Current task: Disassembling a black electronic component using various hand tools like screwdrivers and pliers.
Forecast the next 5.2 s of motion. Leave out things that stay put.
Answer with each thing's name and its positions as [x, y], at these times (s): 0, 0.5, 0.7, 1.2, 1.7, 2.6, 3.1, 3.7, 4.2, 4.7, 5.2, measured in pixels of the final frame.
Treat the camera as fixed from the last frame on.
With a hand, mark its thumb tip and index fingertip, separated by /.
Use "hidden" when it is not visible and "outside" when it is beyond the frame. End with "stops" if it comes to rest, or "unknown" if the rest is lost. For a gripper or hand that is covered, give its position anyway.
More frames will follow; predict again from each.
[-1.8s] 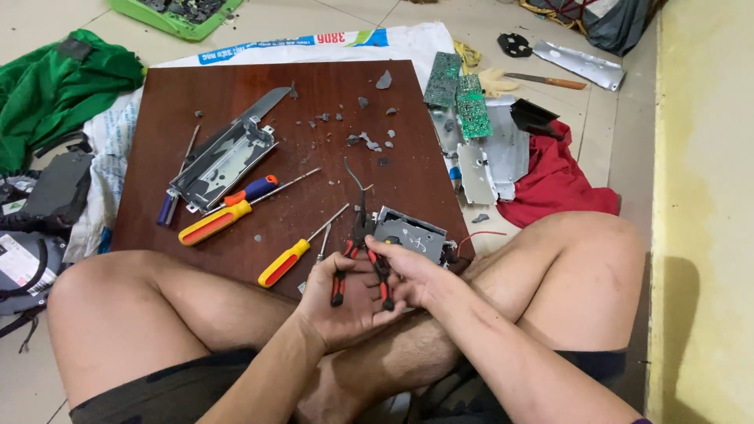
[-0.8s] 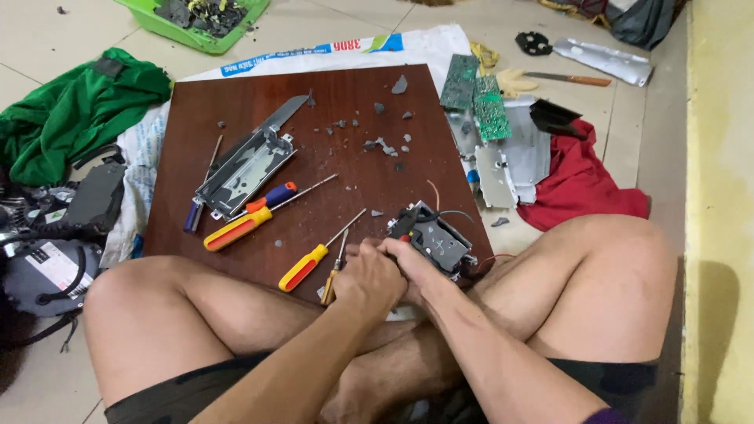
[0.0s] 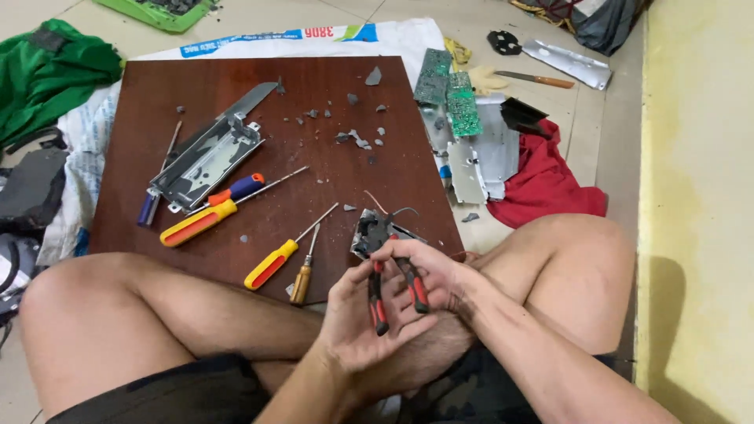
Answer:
red and black pliers: [390, 261] [373, 255] [374, 252] [384, 254] [357, 263] [259, 197] [272, 212] [272, 212] [272, 212] [286, 206] [296, 196]
black electronic component with wires: [379, 234] [369, 233] [371, 229] [376, 230] [351, 239] [358, 241] [401, 211] [388, 223] [396, 221] [395, 223] [400, 211]
small yellow and red screwdriver: [282, 256] [282, 256] [282, 256] [282, 256] [282, 256] [282, 256] [282, 256] [298, 243] [283, 237] [292, 248] [292, 248]
left hand: [370, 263]/[388, 269] [392, 263]/[406, 273] [384, 268]/[400, 284] [380, 286]/[397, 304] [369, 261]/[369, 284] [277, 225]/[247, 221] [266, 240]/[239, 224] [306, 262]/[289, 255] [292, 244]/[269, 244] [268, 231]/[246, 219] [288, 208]/[262, 215]
right hand: [383, 255]/[389, 269] [371, 244]/[349, 278] [364, 248]/[374, 279] [363, 260]/[366, 286] [353, 242]/[359, 274] [364, 259]/[385, 228] [432, 221]/[438, 216] [382, 250]/[405, 212] [392, 254]/[408, 196] [395, 255]/[406, 197] [395, 245]/[414, 185]

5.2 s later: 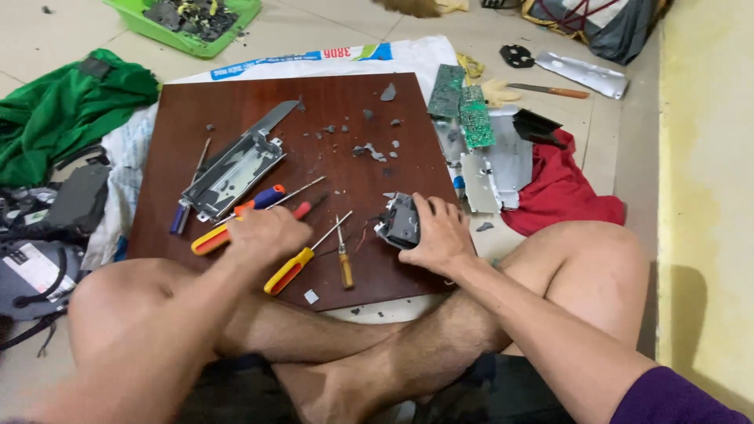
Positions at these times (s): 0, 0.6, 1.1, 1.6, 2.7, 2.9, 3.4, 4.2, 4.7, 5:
red and black pliers: [302, 210] [372, 230] [361, 245] [369, 238] [382, 281] [380, 275] [377, 275] [381, 262] [390, 258] [395, 254]
black electronic component with wires: [403, 221] [416, 200] [402, 220] [399, 228] [428, 248] [428, 248] [428, 248] [412, 237] [409, 232] [412, 230]
left hand: [296, 221]/[272, 229] [375, 270]/[361, 250] [377, 262]/[365, 253] [348, 254]/[343, 252] [397, 312]/[361, 282] [371, 241]/[383, 270] [357, 264]/[397, 298] [383, 266]/[388, 275] [387, 290]/[368, 282] [390, 280]/[371, 278]
right hand: [400, 255]/[418, 196] [405, 233]/[435, 178] [395, 258]/[411, 194] [395, 266]/[411, 205] [368, 253]/[363, 268] [373, 245]/[368, 263] [378, 248]/[367, 272] [418, 282]/[425, 224] [434, 256]/[416, 211] [424, 263]/[426, 211]

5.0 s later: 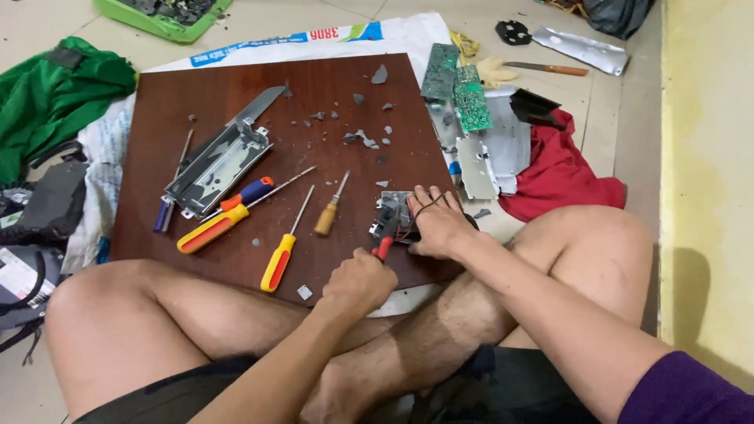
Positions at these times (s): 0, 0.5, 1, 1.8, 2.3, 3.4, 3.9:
red and black pliers: [384, 243] [371, 259] [302, 224] [289, 235] stops
black electronic component with wires: [401, 217] [407, 218] [400, 229] [401, 222] [401, 226] [412, 223] [410, 229]
wooden-handled screwdriver: [330, 208] [330, 208] [330, 208] [330, 208] [330, 208] [292, 191] [291, 190]
small yellow and red screwdriver: [283, 252] [283, 252] [276, 229] [234, 229] stops
left hand: [379, 269]/[360, 267] [372, 271]/[368, 279] [310, 247]/[287, 250] [390, 258]/[369, 257] [385, 261]/[376, 260] [283, 223]/[272, 214] [291, 219]/[283, 203]
right hand: [414, 250]/[415, 196] [370, 213]/[390, 212] [389, 233]/[391, 230] [383, 236]/[398, 238] [389, 240]/[403, 242] [370, 255]/[387, 208] [415, 198]/[415, 194]

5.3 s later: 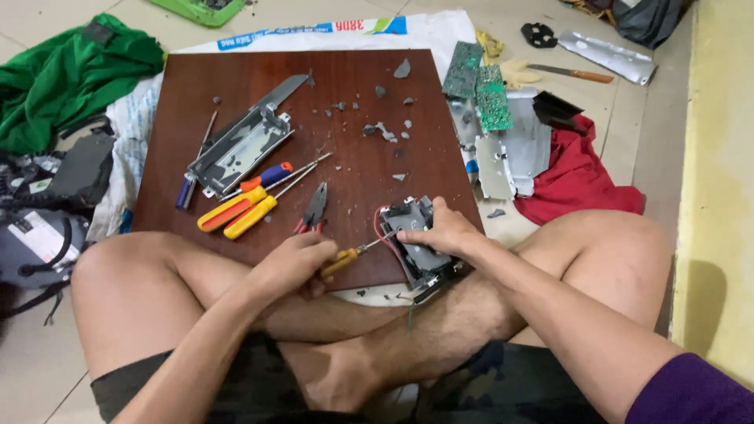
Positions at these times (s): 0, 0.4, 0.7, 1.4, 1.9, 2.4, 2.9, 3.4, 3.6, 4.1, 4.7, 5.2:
black electronic component with wires: [417, 243] [416, 246] [417, 248] [419, 249] [421, 258] [415, 244] [420, 247] [413, 246] [413, 248] [418, 249] [396, 228] [394, 215]
wooden-handled screwdriver: [353, 253] [366, 243] [369, 227] [389, 225] hidden hidden hidden [371, 228] [373, 228] [346, 236] [315, 244] [321, 220]
left hand: [344, 252]/[338, 257] [357, 239]/[357, 247] [366, 238]/[355, 238] [375, 234]/[375, 239] [379, 237]/[372, 235] [409, 252]/[410, 252] [372, 236]/[378, 240] [365, 233]/[370, 234] [364, 231]/[368, 232] [374, 223]/[377, 223] [308, 252]/[312, 250] [317, 231]/[317, 228]
right hand: [396, 235]/[432, 216] [392, 242]/[428, 219] [393, 245]/[425, 224] [395, 243]/[426, 224] [394, 253]/[428, 234] [409, 236]/[430, 229] [399, 238]/[428, 227] [392, 240]/[420, 227] [391, 242]/[419, 228] [393, 242]/[422, 226] [402, 231]/[380, 201] [369, 238]/[369, 215]

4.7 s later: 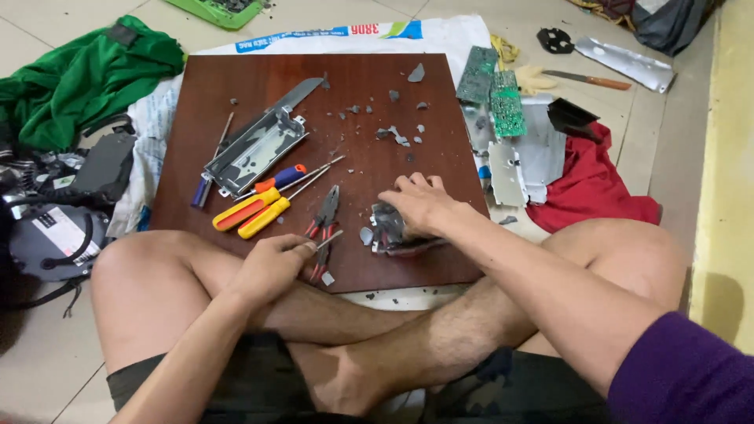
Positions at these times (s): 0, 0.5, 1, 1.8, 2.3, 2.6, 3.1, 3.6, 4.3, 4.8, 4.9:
black electronic component with wires: [403, 228] [401, 216] [398, 216] [407, 216] [402, 217] [403, 215] [403, 215] [410, 214] [397, 216] stops
wooden-handled screwdriver: [320, 245] [327, 221] hidden hidden hidden [366, 225] hidden hidden hidden [347, 224] [345, 224]
left hand: [313, 253]/[317, 250] [323, 231]/[323, 228] [352, 239]/[352, 241] [407, 250]/[407, 256] [350, 243]/[354, 243] [356, 230]/[366, 232] [357, 223]/[359, 227] [379, 248]/[375, 243] [337, 201]/[339, 207] [334, 225]/[342, 228] [334, 226]/[341, 227]
right hand: [408, 232]/[387, 201] [375, 238]/[376, 216] [377, 247]/[426, 203] [413, 244]/[428, 212] [393, 255]/[426, 205] [393, 254]/[428, 202] [390, 255]/[425, 204] [396, 257]/[427, 204] [397, 252]/[422, 209] [393, 251]/[419, 206] [383, 264]/[419, 205]

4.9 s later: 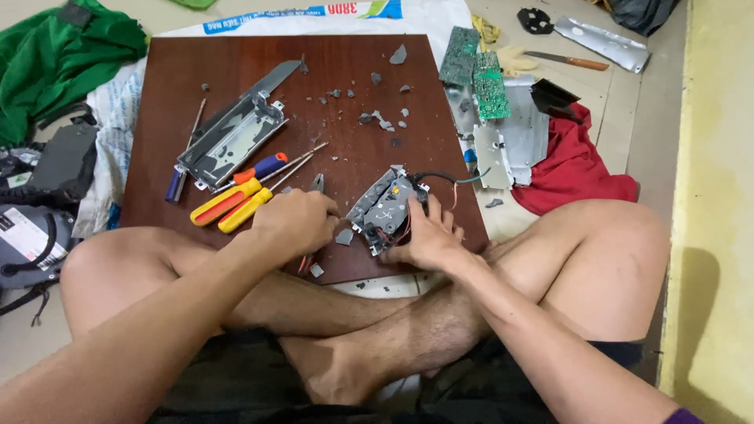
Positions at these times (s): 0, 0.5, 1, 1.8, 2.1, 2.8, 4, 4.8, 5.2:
wooden-handled screwdriver: [338, 219] [324, 230] [325, 230] [334, 248] [336, 228] hidden [325, 208] hidden hidden
left hand: [327, 221]/[334, 223] [317, 246]/[322, 237] [316, 243]/[323, 235] [330, 256]/[334, 250] [326, 233]/[331, 228] [339, 244]/[338, 249] [320, 211]/[319, 210] [342, 241]/[355, 246] [367, 270]/[367, 271]
right hand: [379, 259]/[413, 197] [360, 218]/[358, 216] [356, 220]/[360, 218] [378, 176]/[387, 175] [365, 230]/[383, 190] [384, 266]/[374, 203] [389, 272]/[376, 211] [386, 269]/[374, 206] [389, 242]/[364, 206]

